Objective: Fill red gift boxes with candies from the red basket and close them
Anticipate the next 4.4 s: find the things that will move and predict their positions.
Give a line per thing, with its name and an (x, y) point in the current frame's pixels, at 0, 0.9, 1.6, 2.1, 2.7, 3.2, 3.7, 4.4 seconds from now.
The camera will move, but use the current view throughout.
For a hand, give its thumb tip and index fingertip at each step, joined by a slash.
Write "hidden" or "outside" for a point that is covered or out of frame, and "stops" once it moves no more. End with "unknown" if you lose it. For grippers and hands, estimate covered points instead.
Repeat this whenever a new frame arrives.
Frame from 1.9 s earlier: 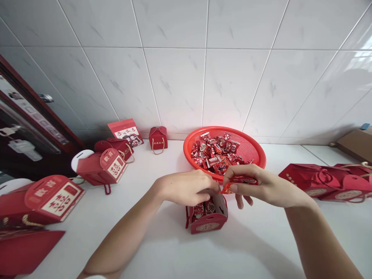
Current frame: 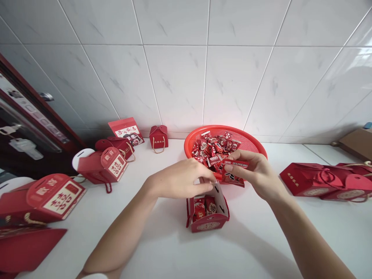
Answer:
large red snack packet with black lettering: (234, 174) (225, 158) (225, 162) (225, 166) (222, 168) (224, 164) (205, 181) (200, 190)
right hand: (223, 169)/(229, 166) (231, 156)/(234, 162) (230, 157)/(231, 163) (231, 155)/(231, 164) (228, 158)/(229, 167) (227, 160)/(230, 166) (218, 188)/(222, 195) (225, 206)/(222, 213)

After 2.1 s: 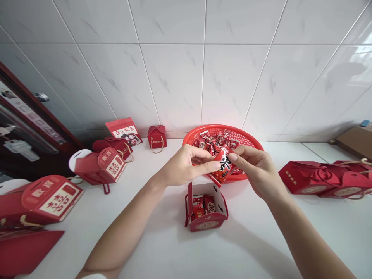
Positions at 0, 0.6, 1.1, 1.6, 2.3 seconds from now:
large red snack packet with black lettering: (223, 165) (219, 168) (222, 163) (203, 181) (198, 189)
left hand: (224, 166)/(216, 175) (225, 172)/(208, 181) (224, 168)/(218, 175) (201, 181)/(184, 185) (197, 185)/(183, 187)
right hand: (228, 155)/(228, 163) (225, 157)/(226, 166) (224, 159)/(228, 166) (216, 187)/(220, 194) (223, 205)/(220, 212)

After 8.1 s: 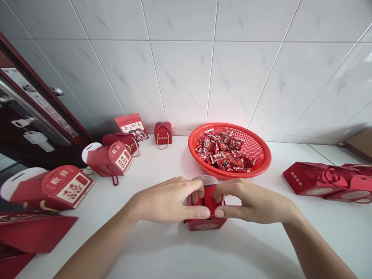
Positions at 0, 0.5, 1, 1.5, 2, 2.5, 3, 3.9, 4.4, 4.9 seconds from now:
red gift box with red cord handles: (206, 209) (207, 208) (207, 209) (224, 213) (274, 188) (297, 177) (308, 181) stops
red gift box with twine handles: (163, 133) (163, 133) (163, 133) (163, 133) (163, 133) (163, 133) (163, 133) (163, 133) (162, 133) (171, 142)
left hand: (210, 213)/(199, 208) (197, 206)/(195, 187) (201, 209)/(197, 202) (219, 216)/(216, 211) (233, 229)/(236, 204) (223, 214)/(228, 200) (178, 150)/(180, 148) (128, 135)/(130, 133) (160, 129)/(155, 125) (154, 129)/(157, 128)
right hand: (215, 216)/(221, 213) (222, 205)/(230, 207) (220, 208)/(221, 207) (220, 235)/(215, 208) (273, 195)/(266, 185) (295, 178)/(289, 173) (271, 185)/(268, 184) unknown

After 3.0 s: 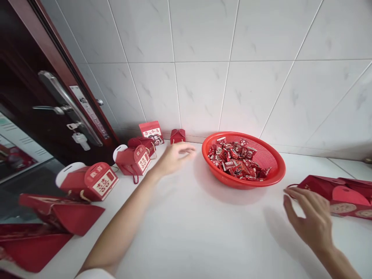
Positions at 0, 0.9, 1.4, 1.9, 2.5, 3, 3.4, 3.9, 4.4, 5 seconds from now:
red gift box with twine handles: (178, 136) (178, 136) (178, 139) (187, 147) (227, 204) (216, 209) (217, 211) (213, 209) (209, 206) (212, 208)
left hand: (196, 154)/(197, 152) (151, 139)/(153, 137) (177, 135)/(172, 131) (173, 135)/(175, 134) (221, 176)/(224, 178) (215, 182)/(225, 188) (222, 186)/(224, 195) (220, 185)/(211, 187) (211, 181)/(209, 185) (211, 178)/(217, 184)

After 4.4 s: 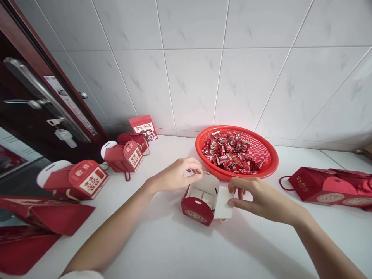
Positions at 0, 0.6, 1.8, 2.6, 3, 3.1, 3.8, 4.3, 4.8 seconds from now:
red gift box with twine handles: (202, 201) (205, 203) (210, 200) (214, 198) (212, 193) stops
left hand: (203, 176)/(202, 181) (203, 174)/(209, 180) (209, 219)/(217, 177) (229, 211)/(232, 185) (220, 148)/(221, 149) (219, 152)/(221, 153) (219, 172)/(231, 162) (225, 151)/(231, 142) (222, 146)/(232, 147)
right hand: (228, 200)/(233, 199) (237, 209)/(218, 207) (231, 202)/(214, 169) (232, 165)/(230, 150) (241, 155)/(239, 154) (247, 151)/(244, 150) (248, 151)/(248, 150) (244, 147)/(242, 145) (233, 159)/(229, 155)

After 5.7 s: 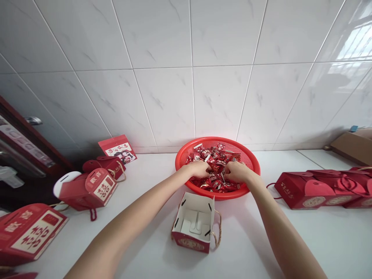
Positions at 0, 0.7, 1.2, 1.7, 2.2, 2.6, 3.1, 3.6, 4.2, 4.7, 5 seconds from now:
red candy packet with gold emblem: hidden hidden (214, 152) (214, 150) (206, 150) (204, 148) (202, 149) (203, 150) (202, 148) (201, 147) (197, 145)
small dark red candy with round emblem: hidden hidden hidden hidden hidden hidden hidden hidden (221, 167) (225, 155) (225, 154)
left hand: (207, 177)/(208, 178) (211, 166)/(209, 168) (207, 147)/(208, 153) (206, 157)/(207, 151) (205, 149)/(200, 157) (201, 146)/(199, 151) (200, 146)/(196, 152) (200, 147)/(198, 151) (200, 144)/(198, 145) (197, 144)/(197, 145) (192, 143)/(191, 145)
right hand: (227, 175)/(228, 179) (224, 173)/(223, 175) (217, 156)/(216, 156) (218, 153)/(217, 154) (220, 151)/(220, 152) (220, 166)/(218, 167) (226, 172)/(221, 164) (229, 174)/(221, 177) (222, 166)/(222, 170) (226, 158)/(228, 155) (227, 156)/(228, 151)

